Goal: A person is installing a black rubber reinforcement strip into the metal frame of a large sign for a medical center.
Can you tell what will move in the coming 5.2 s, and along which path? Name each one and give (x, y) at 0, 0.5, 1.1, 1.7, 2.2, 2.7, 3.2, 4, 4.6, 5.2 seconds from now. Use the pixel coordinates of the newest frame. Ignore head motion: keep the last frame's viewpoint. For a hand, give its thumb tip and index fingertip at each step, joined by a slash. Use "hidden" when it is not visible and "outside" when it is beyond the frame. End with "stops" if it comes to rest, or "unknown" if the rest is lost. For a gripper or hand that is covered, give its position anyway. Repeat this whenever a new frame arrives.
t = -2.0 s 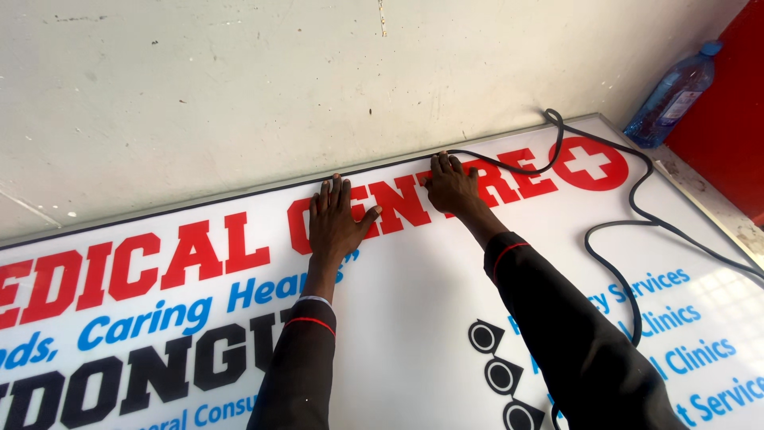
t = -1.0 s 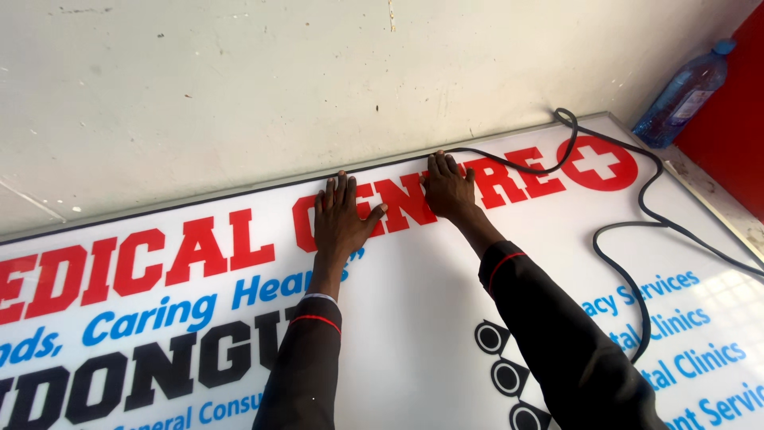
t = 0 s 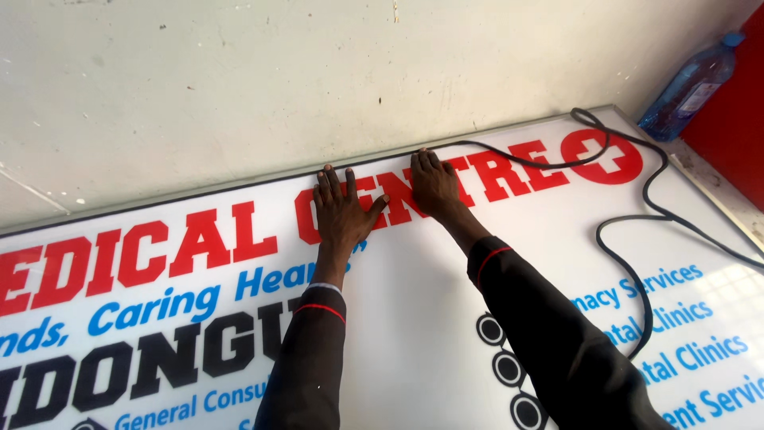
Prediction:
black rubber strip: (499, 152) (496, 147) (497, 149) (497, 148) (501, 144) (502, 146) (504, 144) (507, 145) (506, 145) (512, 139)
right hand: (415, 181)/(413, 156) (406, 177)/(411, 159) (436, 178)/(455, 156) (437, 174)/(455, 152) (436, 168)/(448, 146) (437, 170)/(463, 145) (437, 172)/(458, 143) (447, 172)/(469, 146) (448, 169)/(470, 149) (448, 162)/(477, 137)

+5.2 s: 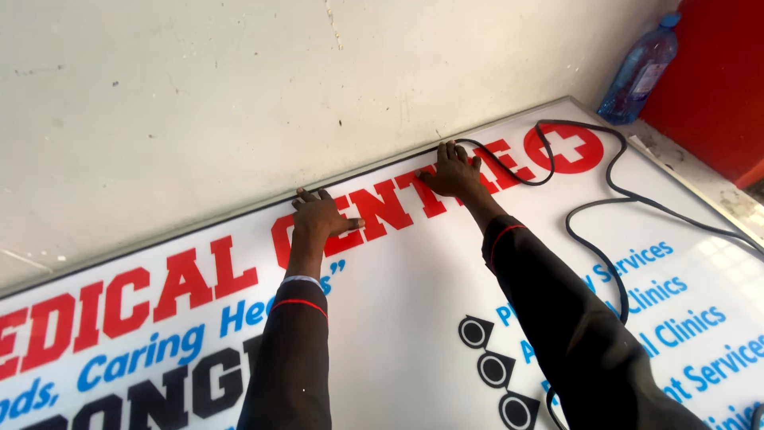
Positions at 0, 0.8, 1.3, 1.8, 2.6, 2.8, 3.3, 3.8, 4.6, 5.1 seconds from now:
black rubber strip: (473, 142) (472, 143) (474, 141) (477, 143) (471, 143) (471, 143) (471, 142) (471, 143) (478, 142) (492, 133)
left hand: (362, 221)/(321, 191) (360, 224)/(319, 193) (360, 225)/(320, 192) (362, 225)/(324, 190) (363, 225)/(326, 193) (365, 228)/(326, 196) (366, 225)/(327, 191) (363, 224)/(328, 192) (362, 225)/(331, 190) (353, 208)/(326, 191)
right hand: (416, 171)/(441, 144) (426, 173)/(450, 144) (424, 166)/(450, 148) (430, 171)/(441, 153) (389, 191)/(404, 165) (388, 192)/(404, 165) (373, 200)/(385, 175) (372, 197)/(384, 175) (457, 182)/(466, 160) (480, 165)/(479, 145)

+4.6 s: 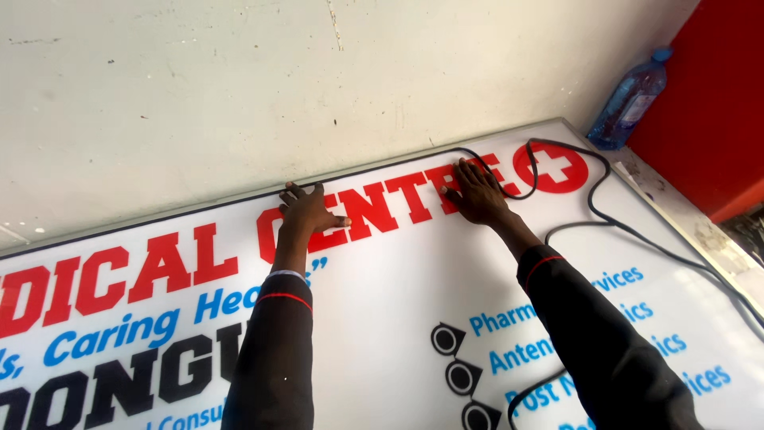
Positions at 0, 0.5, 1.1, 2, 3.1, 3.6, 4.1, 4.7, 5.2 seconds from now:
black rubber strip: (467, 150) (481, 143) (480, 148) (477, 144) (481, 145) (483, 145) (487, 144) stops
left hand: (346, 222)/(319, 185) (339, 205)/(314, 185) stops
right hand: (444, 187)/(454, 167) (468, 174)/(469, 153) (447, 175)/(451, 154) (442, 166)/(450, 151) (446, 169)/(462, 149) (451, 172)/(467, 149) (452, 171)/(470, 148) (468, 173)/(482, 148) (467, 168)/(478, 147)

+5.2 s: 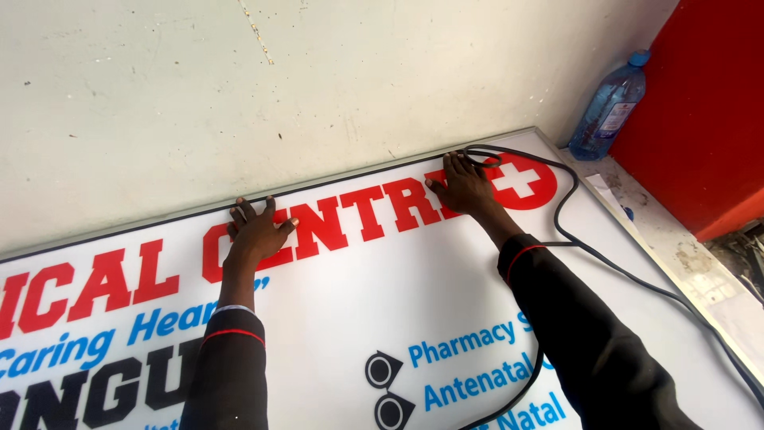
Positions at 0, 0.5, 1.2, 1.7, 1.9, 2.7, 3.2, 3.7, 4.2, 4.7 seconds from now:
black rubber strip: (454, 152) (454, 151) (454, 152) (453, 150) (454, 151) (455, 151) (459, 150) (503, 150) (558, 127) (498, 262)
left hand: (289, 219)/(270, 200) (289, 220)/(268, 199) (287, 221)/(267, 199) (287, 221)/(267, 199) (288, 221)/(269, 199) (286, 222)/(268, 199) (289, 222)/(267, 198) (288, 220)/(270, 199) (296, 225)/(280, 215) (539, 316)/(534, 276)
right hand: (429, 180)/(445, 157) (440, 181)/(446, 155) (438, 175)/(450, 156) (442, 174)/(456, 154) (444, 173)/(459, 154) (441, 169)/(462, 153) (448, 178)/(460, 157) (556, 179)/(555, 172) (619, 121)/(617, 120) (599, 273)/(579, 223)

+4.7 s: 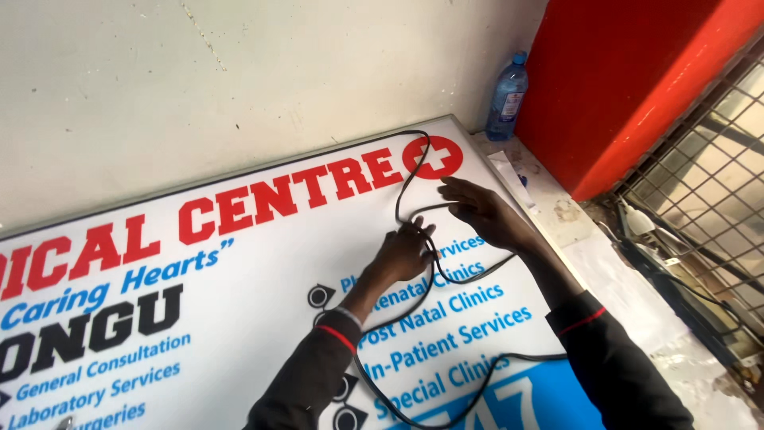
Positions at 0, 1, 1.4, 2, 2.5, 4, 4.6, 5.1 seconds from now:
black rubber strip: (399, 213) (420, 266) (455, 260) (436, 253) (429, 204) (436, 129) (440, 130) (430, 129)
left hand: (435, 253)/(435, 226) outside/(423, 407) (292, 380)/(297, 374) (337, 342)/(337, 328) (406, 216)/(398, 199) (425, 150)/(415, 137) stops
right hand: (449, 209)/(442, 179) (527, 303)/(533, 294) (604, 313)/(601, 298) (479, 299)/(470, 277) (434, 242)/(424, 232) (420, 150)/(412, 133) (421, 152)/(416, 130) (440, 139)/(433, 128)

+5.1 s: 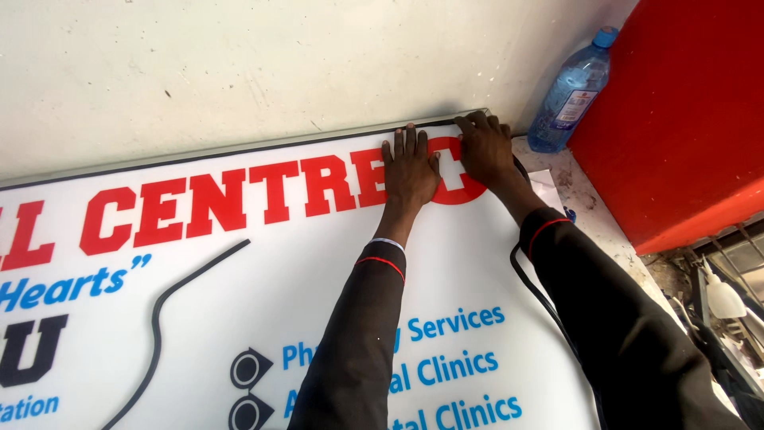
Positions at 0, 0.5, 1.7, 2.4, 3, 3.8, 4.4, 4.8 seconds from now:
black rubber strip: (451, 122) (445, 120) (473, 119) (472, 117) (470, 115) (473, 117) stops
right hand: (463, 138)/(457, 119) (479, 132)/(455, 123) (439, 155)/(437, 124) (437, 152)/(438, 118) (442, 145)/(451, 116) (440, 142)/(454, 118) (488, 148)/(485, 127) (489, 160)/(473, 138)

